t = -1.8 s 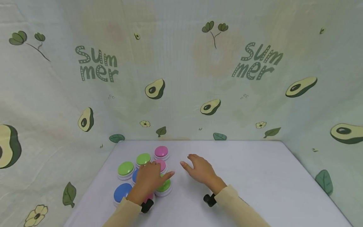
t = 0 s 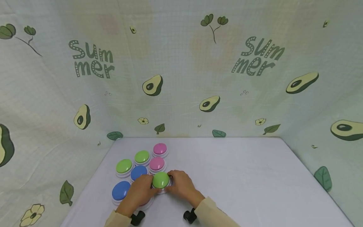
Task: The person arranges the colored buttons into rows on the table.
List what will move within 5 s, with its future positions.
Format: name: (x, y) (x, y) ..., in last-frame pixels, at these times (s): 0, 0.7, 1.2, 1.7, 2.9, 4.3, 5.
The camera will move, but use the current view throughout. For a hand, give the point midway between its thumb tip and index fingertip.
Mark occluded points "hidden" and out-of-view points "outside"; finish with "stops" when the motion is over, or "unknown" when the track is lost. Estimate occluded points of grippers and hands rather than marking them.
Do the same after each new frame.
green button with white base: (161, 181) (162, 180) (170, 176) (181, 169) (199, 159) stops
left hand: (158, 191) (160, 189) (167, 184) (178, 175) (197, 163) (196, 162) (192, 165)
right hand: (166, 186) (167, 186) (174, 181) (185, 173) (205, 162) stops

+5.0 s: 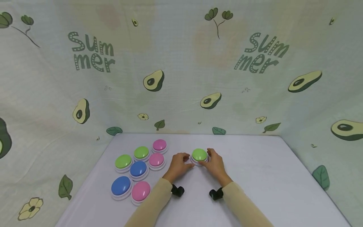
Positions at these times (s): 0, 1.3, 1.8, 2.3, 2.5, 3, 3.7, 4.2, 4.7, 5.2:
pink button with white base: (157, 161) (158, 160) (157, 160) (157, 160) (157, 160) (157, 160) (158, 160) (160, 159) (169, 153) (181, 149)
left hand: (192, 162) (156, 163) (153, 166) (152, 166) (152, 166) (152, 165) (155, 165) (157, 163) (166, 156) (178, 151)
right hand: (205, 157) (168, 165) (164, 166) (163, 165) (162, 164) (160, 164) (162, 162) (164, 161) (173, 156) (186, 151)

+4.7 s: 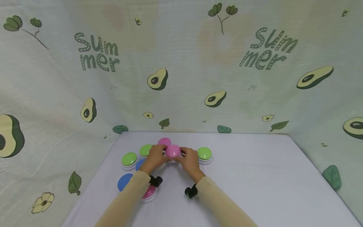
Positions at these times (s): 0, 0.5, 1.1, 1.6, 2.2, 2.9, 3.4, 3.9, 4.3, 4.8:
pink button with white base: (173, 152) (185, 148) (202, 144) (213, 145) (225, 149) (226, 154) stops
left hand: (170, 155) (182, 150) (199, 147) (209, 149) (222, 157) (224, 162) (224, 163) stops
right hand: (177, 154) (190, 150) (208, 147) (218, 148) (231, 151) (232, 156) stops

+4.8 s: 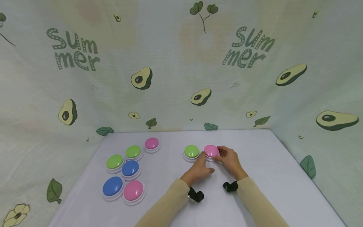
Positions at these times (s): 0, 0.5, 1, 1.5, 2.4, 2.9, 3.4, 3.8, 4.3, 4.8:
pink button with white base: (134, 192) (134, 192) (134, 192) (134, 192) (133, 191) (136, 191) (139, 190) (142, 187) (150, 181) (162, 174)
left hand: (211, 162) (208, 162) (178, 174) (150, 183) (130, 195) (132, 197) (135, 194) (138, 191) (147, 185) (159, 178)
right hand: (218, 153) (215, 149) (185, 161) (159, 176) (140, 190) (139, 194) (141, 193) (144, 189) (153, 183) (166, 176)

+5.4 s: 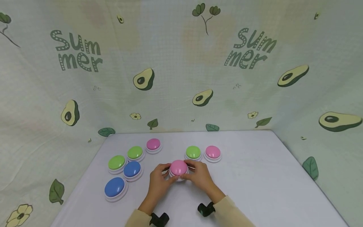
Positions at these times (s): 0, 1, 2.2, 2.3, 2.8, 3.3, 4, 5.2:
pink button with white base: (179, 169) (206, 160) (229, 152) (231, 152) stops
left hand: (175, 173) (203, 165) (229, 160) (231, 161) (237, 162) (236, 163) unknown
right hand: (182, 171) (211, 161) (235, 153) (237, 153) (240, 153) stops

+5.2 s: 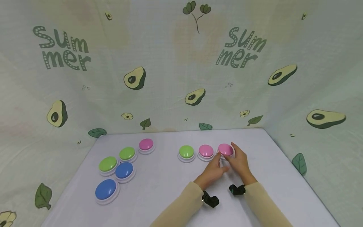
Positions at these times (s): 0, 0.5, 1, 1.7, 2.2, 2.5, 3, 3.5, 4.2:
blue button with white base: (107, 190) (107, 190) (107, 190) (107, 190) (106, 189) (108, 189) (111, 192) (121, 193) (134, 191)
left hand: (227, 162) (202, 161) (162, 163) (112, 177) (105, 187) (107, 191) (107, 198) (117, 199) (128, 197)
right hand: (232, 151) (210, 152) (180, 160) (151, 173) (144, 179) (144, 180) (140, 184) (139, 189) (138, 193)

